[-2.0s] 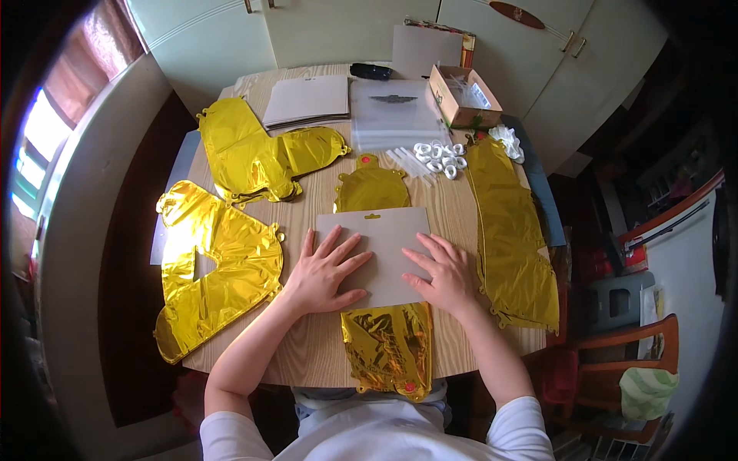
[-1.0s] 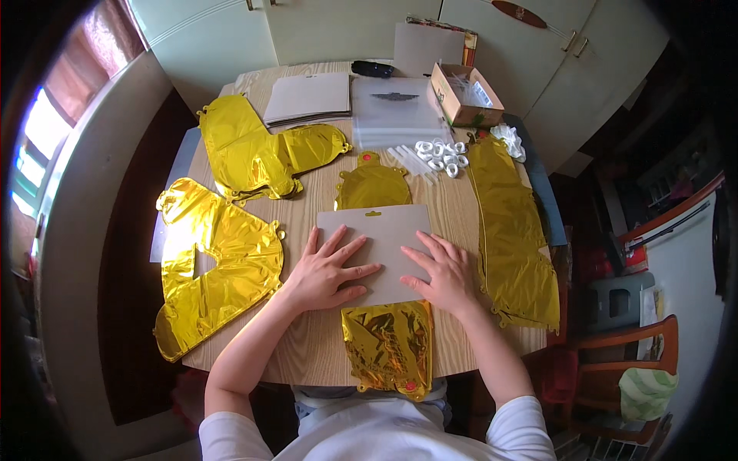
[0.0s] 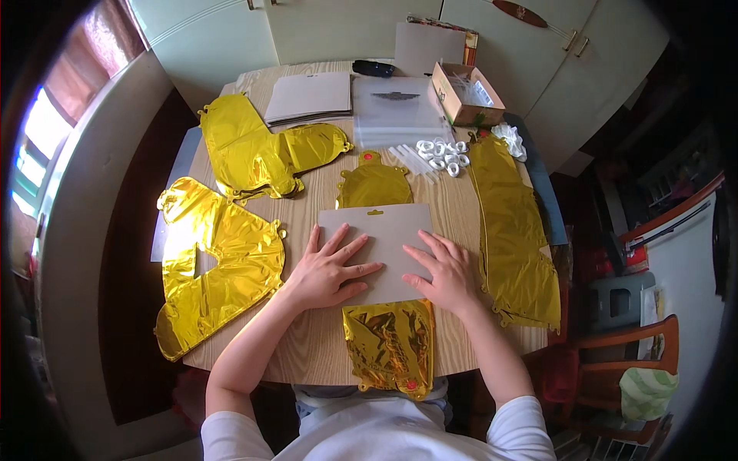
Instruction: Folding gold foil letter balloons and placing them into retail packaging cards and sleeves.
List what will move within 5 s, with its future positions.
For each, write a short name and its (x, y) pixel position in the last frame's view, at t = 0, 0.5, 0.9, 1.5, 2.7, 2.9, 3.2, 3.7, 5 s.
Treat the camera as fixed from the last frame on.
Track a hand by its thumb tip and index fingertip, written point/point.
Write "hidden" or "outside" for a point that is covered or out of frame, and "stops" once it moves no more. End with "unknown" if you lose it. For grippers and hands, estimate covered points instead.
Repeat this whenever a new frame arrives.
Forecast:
gold foil letter balloon: (385, 307) (385, 307) (385, 307) (385, 307) (380, 258) (379, 257) (378, 286) (377, 296) (375, 286)
printed packaging card with gray back: (376, 255) (376, 255) (376, 255) (378, 254) (380, 252) (381, 251) (381, 282) (378, 290) (367, 291)
right hand: (406, 277)/(408, 247) (405, 278)/(408, 246) (406, 277)/(408, 246) (417, 302)/(412, 268) (403, 238)/(405, 237) (402, 235)/(406, 233) (402, 268)/(408, 262) (400, 277)/(408, 269) (397, 320)/(414, 250)

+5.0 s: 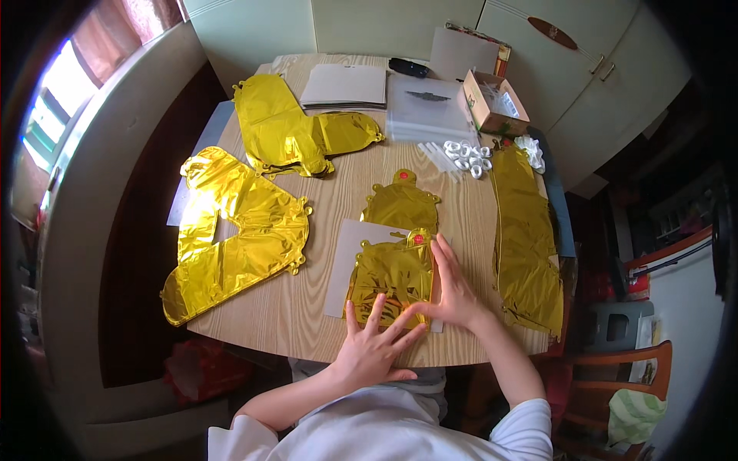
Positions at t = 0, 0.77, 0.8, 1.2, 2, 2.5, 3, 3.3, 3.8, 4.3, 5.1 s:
left hand: (416, 376)/(423, 326) (410, 371)/(399, 309) (409, 371)/(397, 308) (383, 355)/(364, 290) (404, 354)/(399, 295) stops
right hand: (410, 307)/(435, 241) (410, 325)/(430, 271) (410, 325)/(430, 271) (414, 320)/(430, 269) (423, 305)/(419, 276) (398, 326)/(403, 292) (401, 290)/(420, 249) (412, 259)/(428, 224) (422, 245)/(435, 223) (418, 254)/(421, 234) (425, 256)/(425, 238)

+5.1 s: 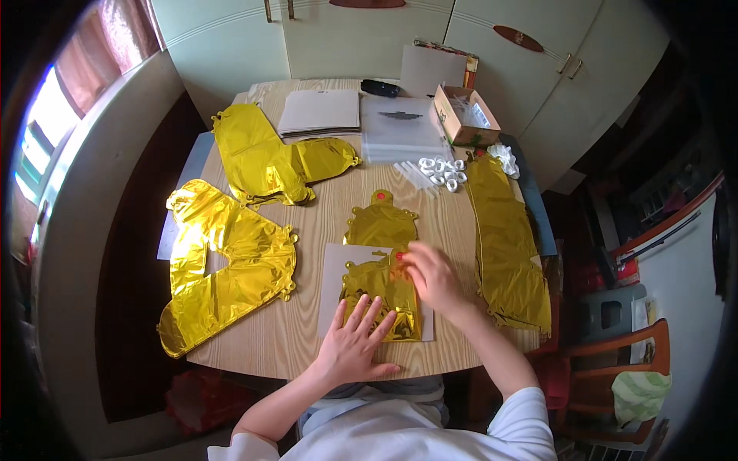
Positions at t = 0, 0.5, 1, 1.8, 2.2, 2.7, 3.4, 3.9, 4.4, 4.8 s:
gold foil letter balloon: (381, 279) (378, 280) (379, 280) (380, 279) (381, 281) (375, 301) stops
printed packaging card with gray back: (377, 292) (377, 292) (377, 292) (377, 292) (377, 292) (374, 316) (373, 321) (375, 321) (440, 196) (432, 241)
left hand: (399, 366)/(392, 310) (399, 367)/(383, 308) (400, 368)/(386, 309) (398, 368)/(377, 306) (372, 360)/(343, 300) (351, 369)/(329, 328) (400, 395)/(400, 352) (400, 402)/(406, 355) (400, 403)/(406, 356) (400, 402)/(401, 353)
right hand: (408, 272)/(407, 255) (391, 319)/(398, 281) (398, 279)/(410, 247) (389, 337)/(415, 284) (399, 341)/(420, 283) (401, 362)/(417, 303) (413, 346)/(418, 307) (415, 283)/(422, 271) (503, 203)/(502, 207) (509, 283)/(508, 276)

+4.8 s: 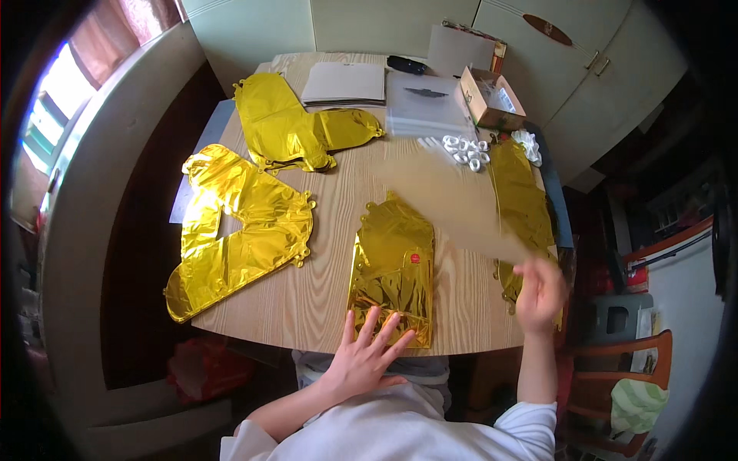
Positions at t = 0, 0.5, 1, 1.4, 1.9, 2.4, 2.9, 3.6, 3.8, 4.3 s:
gold foil letter balloon: (392, 274) (392, 251) (392, 251) (392, 251) (392, 241) (391, 245) (395, 240) (397, 237) (397, 237) (396, 250)
printed packaging card with gray back: (455, 213) (381, 334) (385, 326) (387, 318) stops
left hand: (405, 381)/(411, 330) (334, 350)/(332, 313) (398, 351)/(401, 309) (402, 352)/(406, 308) (406, 353)/(408, 309) (404, 351)/(407, 308) (406, 343)/(408, 298) unknown
right hand: (529, 266)/(528, 258) (423, 385)/(415, 384) (424, 383)/(417, 373) (376, 255)/(379, 241) (351, 260)/(358, 211) (389, 224)/(391, 191) (393, 241)/(399, 192) (415, 236)/(423, 213) (415, 233)/(425, 210) (410, 254)/(406, 245)

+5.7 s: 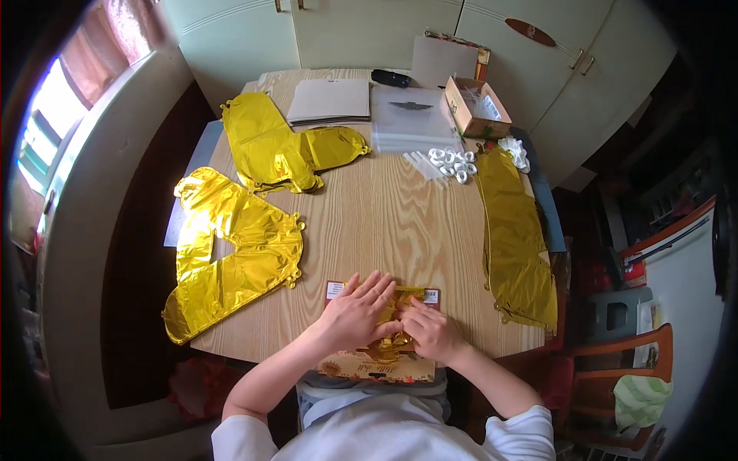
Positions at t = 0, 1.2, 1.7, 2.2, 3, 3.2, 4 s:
gold foil letter balloon: (391, 323) (387, 322) (376, 320) (385, 321) stops
left hand: (396, 327)/(391, 281) (392, 338)/(380, 283) (361, 321)/(340, 268) (409, 331)/(415, 277) (407, 349)/(423, 303) (406, 352)/(426, 313) (401, 347)/(397, 285)
right hand: (411, 328)/(403, 322) (402, 319)/(409, 288) (401, 323)/(415, 289) (397, 359)/(400, 336) (396, 386)/(391, 377) (409, 373)/(406, 368) (414, 308)/(419, 296)

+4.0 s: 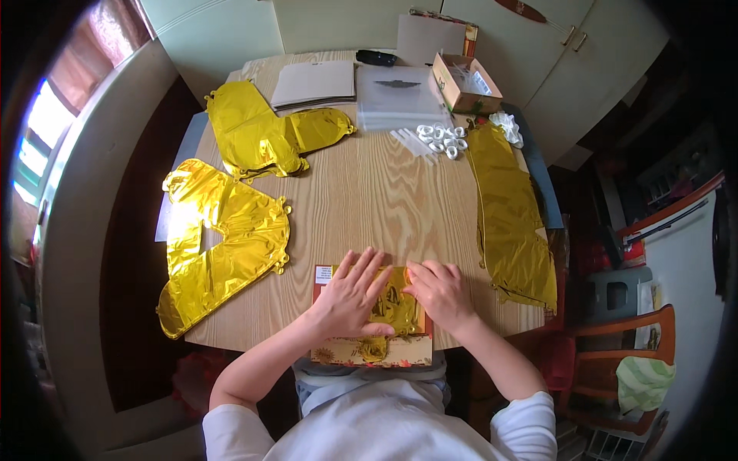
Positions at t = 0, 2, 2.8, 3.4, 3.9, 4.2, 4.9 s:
gold foil letter balloon: (383, 304) (376, 317) (367, 315) stops
left hand: (395, 331)/(389, 266) (399, 289)/(417, 259) unknown
right hand: (408, 289)/(412, 277) (389, 320)/(387, 309) (374, 312)/(375, 310) (363, 330)/(375, 314) (361, 334)/(373, 314) (361, 332)/(375, 313) (378, 324)/(379, 310)

